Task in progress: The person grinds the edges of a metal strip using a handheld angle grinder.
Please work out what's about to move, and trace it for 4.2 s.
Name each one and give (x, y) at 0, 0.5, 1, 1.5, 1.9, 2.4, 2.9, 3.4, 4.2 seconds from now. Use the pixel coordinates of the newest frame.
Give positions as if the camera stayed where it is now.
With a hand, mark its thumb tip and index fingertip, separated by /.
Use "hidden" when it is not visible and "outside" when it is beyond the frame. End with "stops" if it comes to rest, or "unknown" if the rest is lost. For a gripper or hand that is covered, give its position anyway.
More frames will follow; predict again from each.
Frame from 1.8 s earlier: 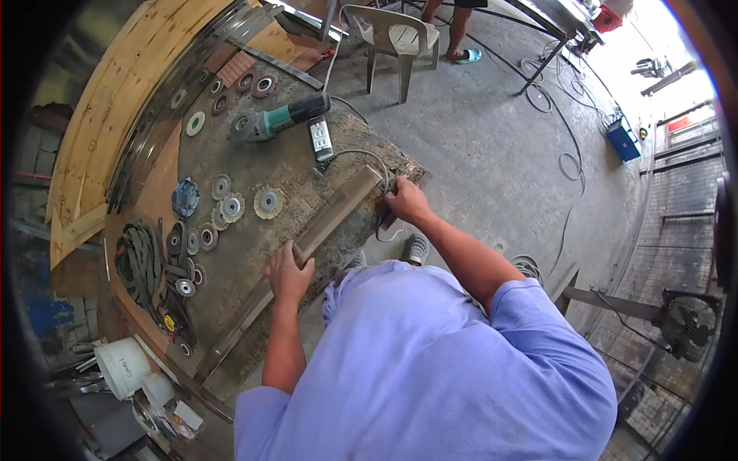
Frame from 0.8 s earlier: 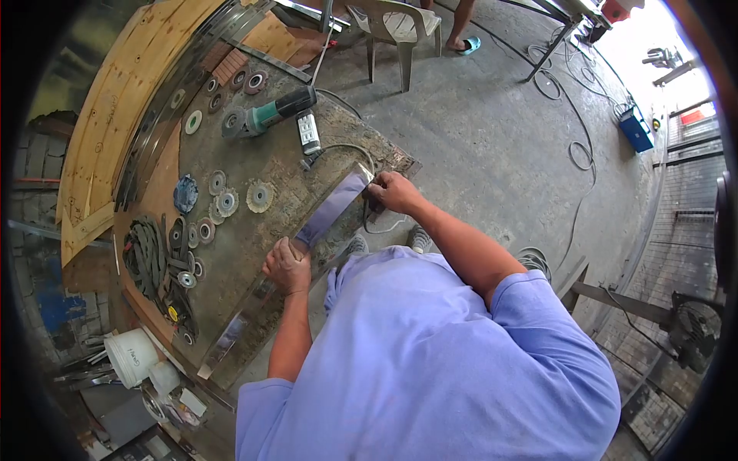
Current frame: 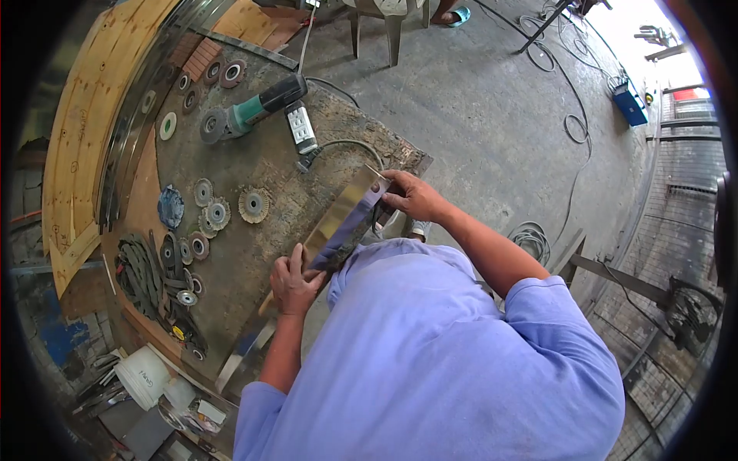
long shiny metal strip: (297, 267) (303, 277) (300, 270) (308, 267) (305, 260) (293, 250) (284, 281) (276, 295) (267, 277)
grey power cord with black plug: (306, 161) (306, 161) (306, 161) (306, 160) (312, 184) (229, 137) hidden hidden hidden
left hand: (320, 276)/(297, 250) (315, 273)/(296, 256) (313, 255)/(286, 243) (315, 253)/(288, 239) (314, 253)/(288, 241) (314, 252)/(288, 241) (315, 257)/(290, 243) (281, 324)/(256, 311) (225, 392)/(227, 402)
right hand: (384, 199)/(382, 175) (388, 198)/(383, 175) (386, 196)/(386, 173) (382, 192)/(394, 180) (412, 212)/(409, 200) (242, 107)/(229, 101) (321, 246)/(290, 225) (327, 234)/(300, 210) (319, 233)/(296, 192)

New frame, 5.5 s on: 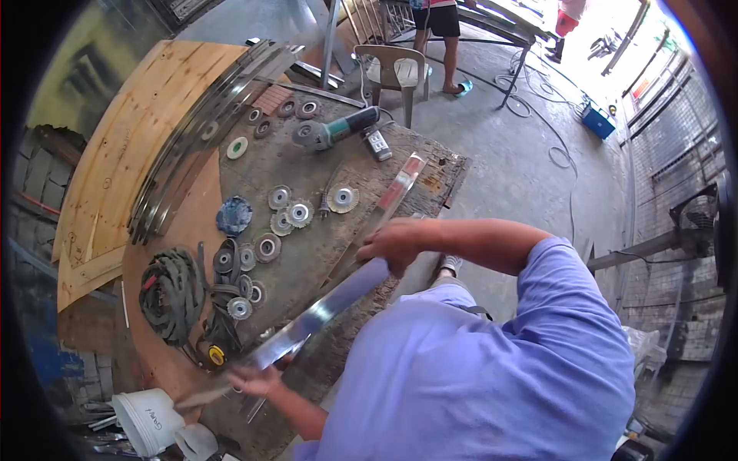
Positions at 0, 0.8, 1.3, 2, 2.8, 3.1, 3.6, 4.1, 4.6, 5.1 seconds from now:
long shiny metal strip: (334, 277) (334, 277) (348, 273) (354, 277) (329, 299) stops
long shiny metal strip: (294, 332) (371, 278) (375, 268) (371, 277) (339, 314) stops
green and black angle grinder: (339, 129) (339, 129) (339, 129) (339, 126) (357, 127) (336, 161) (388, 260) (389, 265) (380, 266) (375, 263)
dark grey abrasive disc: (304, 134) (304, 134) (304, 134) (304, 134) (296, 123) (290, 126) (377, 195) (365, 201) (353, 207) (355, 206)
left hand: (226, 376)/(227, 363) (334, 318)/(316, 324) (410, 239)/(382, 202) (414, 230)/(384, 202) (329, 119)/(317, 123) (300, 136)/(325, 122) (372, 228)/(369, 215) (382, 224)/(377, 202) (360, 235)/(360, 222) (357, 235)/(361, 224)
right hand: (398, 275)/(361, 263) (435, 206)/(425, 194) (476, 162)/(473, 155) (358, 128)/(351, 116) (394, 132)/(379, 109) (396, 193)/(361, 142) (399, 193)/(369, 159) (394, 222)/(363, 223) (362, 224)/(353, 206) (352, 203)/(357, 195)

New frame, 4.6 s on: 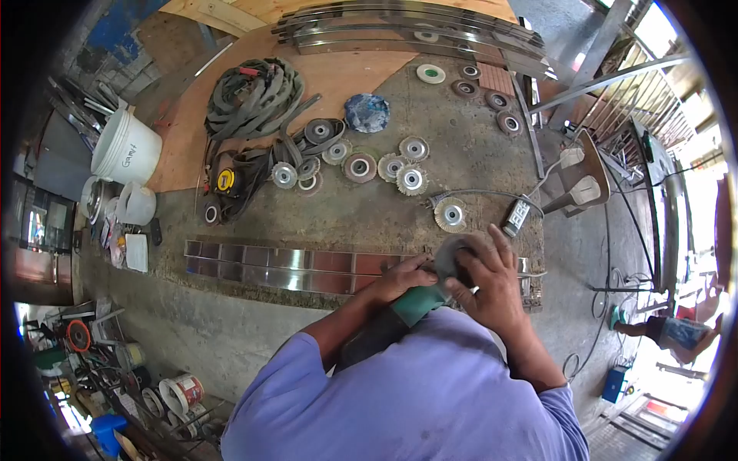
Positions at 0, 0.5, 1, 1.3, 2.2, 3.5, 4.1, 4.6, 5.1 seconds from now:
green and black angle grinder: (413, 307) (415, 301) (403, 296) (395, 284) (397, 276) (412, 311) (415, 309) (416, 304) (410, 312)
dark grey abrasive disc: (459, 258) (459, 256) (465, 229) (471, 197) (468, 178) stops
reddish-brown flap disc: (509, 123) (509, 123) (509, 123) (509, 123) (501, 169) (457, 273) (467, 272) (464, 266) (459, 273)
left hand: (435, 277)/(444, 261) (433, 274)/(443, 265) (415, 266)/(427, 266) (396, 251)/(422, 263) (387, 242)/(418, 265) (433, 285)/(444, 265) (439, 287)/(449, 267) (433, 283)/(434, 259) (429, 287)/(444, 265)
right hand: (449, 281)/(461, 260) (463, 257)/(473, 254) (465, 231)/(467, 218) (476, 186)/(470, 196) (495, 175)/(509, 166) (500, 272)/(505, 252) (471, 285)/(465, 270) (472, 273)/(472, 267) (471, 307)/(474, 294)

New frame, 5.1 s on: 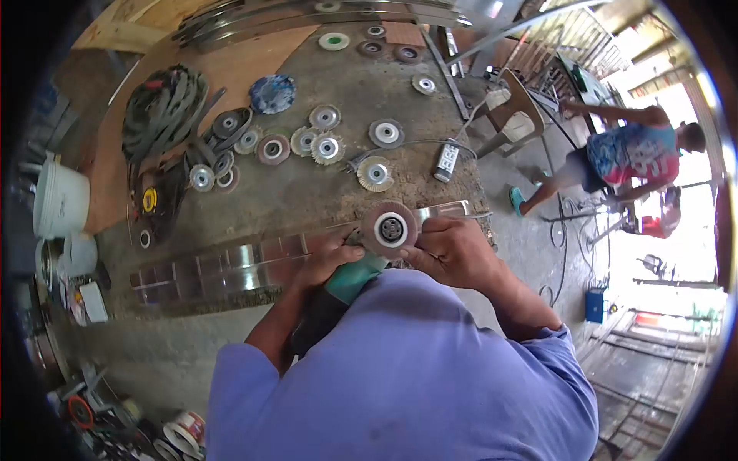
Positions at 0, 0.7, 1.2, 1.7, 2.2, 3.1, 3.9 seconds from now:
long shiny metal strip: (286, 271) (286, 271) (286, 271) (286, 271) (286, 271) (286, 271) (360, 236)
green and black angle grinder: (348, 282) (358, 285) (505, 263) (585, 339) (560, 356) (515, 341) (526, 349)
reddish-brown flap disc: (390, 228) (533, 244) (593, 251) (640, 328) (608, 332) (568, 303) (572, 311)
grey power cord with black plug: (355, 161) (355, 161) (355, 161) (355, 161) (373, 158) (453, 148) (474, 174)
white power strip: (446, 161) (446, 161) (446, 161) (446, 161) (446, 161) (447, 164) (462, 166)
left hand: (360, 251)/(374, 225) (384, 265)/(386, 230) (545, 255)/(537, 207) (558, 268)/(556, 242) (377, 167)/(365, 154) (455, 155)/(450, 145) (433, 233)/(439, 191)
right hand: (409, 261)/(409, 246) (428, 285)/(429, 254) (577, 206)/(558, 199) (598, 351)/(591, 310) (572, 365)/(565, 341) (532, 336)/(519, 328) (534, 338)/(541, 335)

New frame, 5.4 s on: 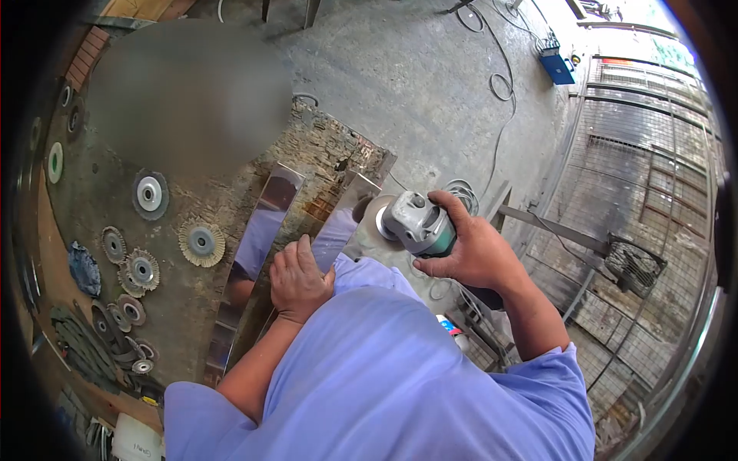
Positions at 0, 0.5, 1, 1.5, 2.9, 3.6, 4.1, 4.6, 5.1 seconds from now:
green and black angle grinder: (438, 239) (432, 227) (424, 214) (423, 209) (425, 200) (433, 207) (417, 201) (421, 205) (426, 207)
reddish-brown flap disc: (382, 220) (376, 211) (366, 203) (366, 202) (366, 198) (376, 204) (358, 200) (363, 206) (370, 209)
right hand: (423, 266)/(435, 197) (417, 257)/(428, 189) (411, 242)/(418, 175) (414, 242)/(416, 170) (417, 230)/(416, 163) (425, 234)/(421, 168) (410, 233)/(408, 165) (413, 236)/(408, 165) (420, 236)/(412, 167)

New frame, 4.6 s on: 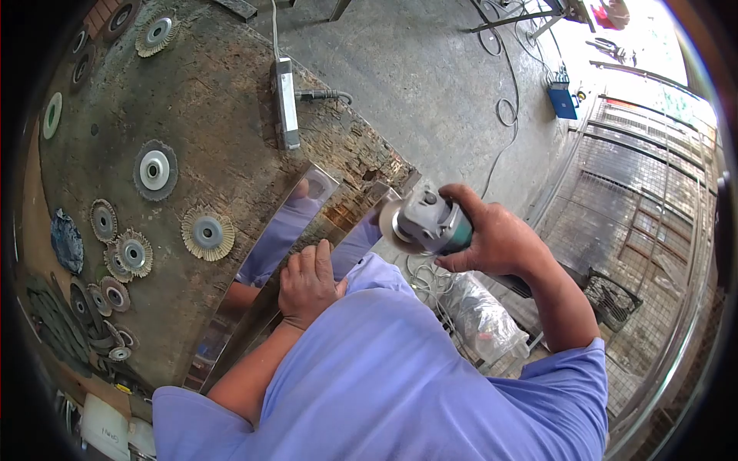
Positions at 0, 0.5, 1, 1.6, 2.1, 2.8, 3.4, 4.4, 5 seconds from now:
long shiny metal strip: (302, 293) (303, 291) (303, 291) (299, 301) (293, 315) (290, 315) (288, 317) (290, 319) (295, 319)
green and black angle grinder: (454, 233) (458, 234) (456, 220) (459, 221) (479, 230) (474, 224) (472, 214) (467, 200) (496, 224)
reddish-brown flap disc: (398, 225) (402, 227) (399, 211) (403, 223) (428, 238) (420, 240) (410, 229) (407, 220) (453, 232)
left hand: (338, 280)/(322, 239) (339, 279)/(322, 239) (338, 276)/(324, 238) (339, 276)/(321, 240) (342, 272)/(320, 244) (348, 270)/(315, 244) (347, 271)/(317, 247) (344, 273)/(318, 247) (347, 272)/(312, 252)
right hand: (445, 261)/(446, 192) (449, 261)/(448, 194) (449, 252)/(450, 185) (451, 255)/(447, 183) (473, 258)/(458, 193) (467, 256)/(454, 190) (460, 243)/(446, 177) (459, 235)/(444, 169) (489, 251)/(482, 189)

